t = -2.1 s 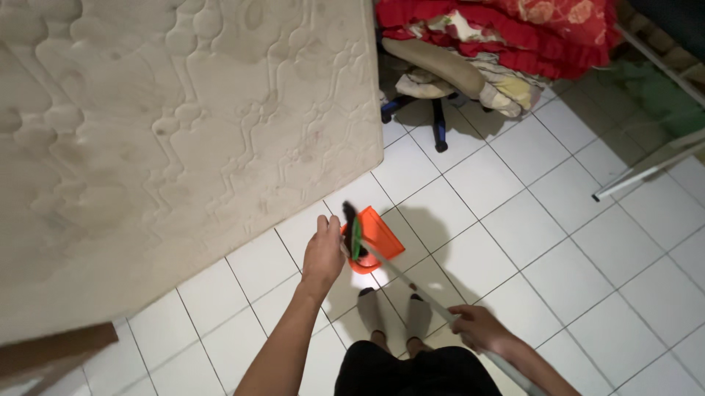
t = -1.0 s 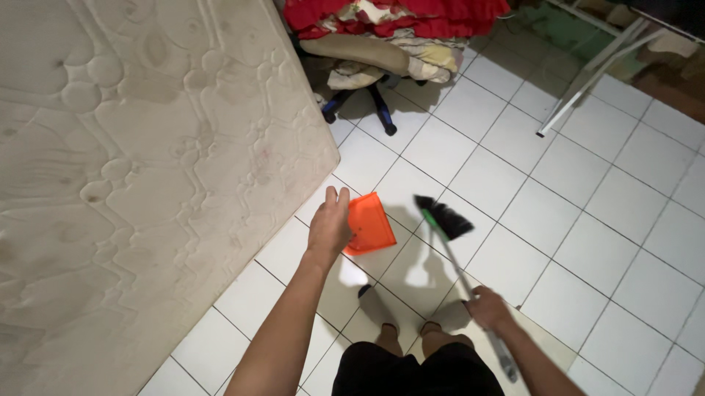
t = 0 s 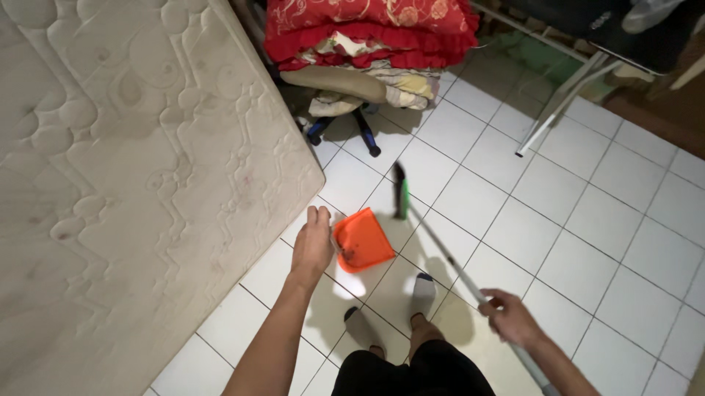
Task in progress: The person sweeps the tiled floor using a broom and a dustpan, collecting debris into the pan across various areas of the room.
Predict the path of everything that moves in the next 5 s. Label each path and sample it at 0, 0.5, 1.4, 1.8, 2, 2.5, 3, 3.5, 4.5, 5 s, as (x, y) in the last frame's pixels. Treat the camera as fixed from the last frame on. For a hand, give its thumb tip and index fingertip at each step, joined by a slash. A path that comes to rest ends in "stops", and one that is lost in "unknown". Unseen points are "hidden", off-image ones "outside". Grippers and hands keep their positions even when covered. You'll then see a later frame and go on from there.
orange long-handled dustpan: (362, 240) (388, 212) (406, 213) (411, 248) (410, 269) (416, 312) outside outside outside outside
green broom with grey handle: (452, 261) (494, 209) (450, 254) (496, 227) (500, 221) (465, 301) (449, 356) (407, 349) outside outside
left hand: (322, 236)/(325, 219) (361, 211)/(356, 200) (371, 230)/(372, 209) (376, 272)/(377, 251) (375, 287)/(372, 270) (395, 326)/(377, 294) outside outside outside outside
right hand: (478, 306)/(477, 294) (506, 237)/(508, 223) (497, 281)/(487, 271) (544, 260)/(532, 247) (537, 254)/(529, 239) (496, 314)/(486, 298) (507, 364)/(489, 352) (457, 354)/(439, 336) outside outside

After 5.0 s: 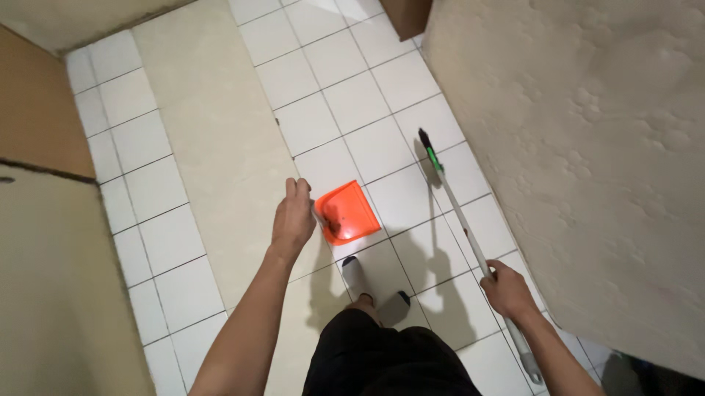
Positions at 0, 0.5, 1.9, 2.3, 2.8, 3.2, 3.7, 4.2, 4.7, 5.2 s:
orange long-handled dustpan: (346, 213) (335, 222) (262, 329) (241, 349) (215, 367) outside outside outside outside outside
green broom with grey handle: (467, 233) (406, 256) (365, 246) (330, 310) (311, 303) (261, 279) (254, 317) (234, 373) (155, 335) (167, 338)
left hand: (308, 202)/(307, 191) (312, 215)/(305, 202) (231, 357)/(220, 355) (229, 371)/(207, 360) (191, 395)/(179, 391) outside outside outside outside outside
right hand: (484, 279)/(487, 262) (423, 275)/(423, 261) (397, 261)/(390, 248) (360, 310)/(351, 298) (352, 301)/(352, 296) (297, 285)/(295, 267) (270, 313)/(267, 302) (254, 341)/(256, 335) (178, 308)/(180, 301) (186, 317)/(181, 312)

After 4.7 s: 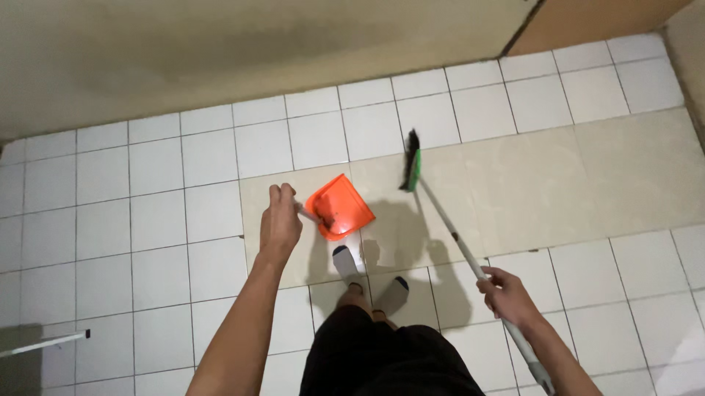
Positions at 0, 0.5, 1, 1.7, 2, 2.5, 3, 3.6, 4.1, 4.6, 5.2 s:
orange long-handled dustpan: (339, 207) (337, 195) (310, 183) (290, 166) (300, 162) (328, 156) (348, 184) (345, 271) (338, 295) (324, 306) (308, 293)
green broom with grey handle: (455, 236) (435, 214) (359, 233) (371, 125) (369, 128) (378, 164) (393, 142) (359, 193) (372, 256) (310, 222) (286, 222)
left hand: (291, 210)/(291, 196) (304, 189)/(298, 177) (282, 186)/(278, 169) (274, 183)/(261, 174) (289, 178)/(272, 164) (306, 174)/(292, 164) (330, 227)/(317, 222) (332, 300)/(321, 306) (342, 322)/(322, 319) (332, 330)/(325, 339) (322, 310)/(307, 313)
right hand: (480, 282)/(481, 272) (450, 246)/(455, 233) (391, 253)/(391, 244) (406, 145)/(402, 136) (394, 135)/(388, 128) (416, 149)/(407, 151) (440, 125)/(427, 128) (388, 187)/(374, 181) (397, 230)/(390, 231) (336, 193)/(328, 193) (298, 211)/(291, 207)

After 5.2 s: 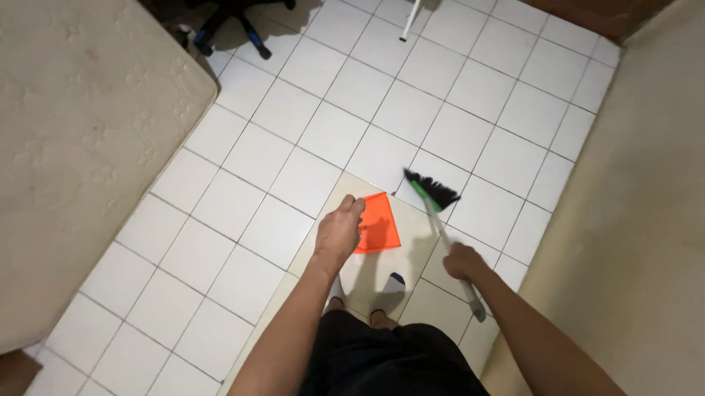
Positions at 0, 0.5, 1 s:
orange long-handled dustpan: (374, 224) (375, 228) (317, 213)
green broom with grey handle: (445, 240) (410, 259) (413, 217)
left hand: (352, 226)/(359, 213) (347, 233)/(355, 206) (270, 220)/(268, 210)
right hand: (449, 259)/(456, 254) (438, 284)/(441, 273) (450, 247)/(446, 237)

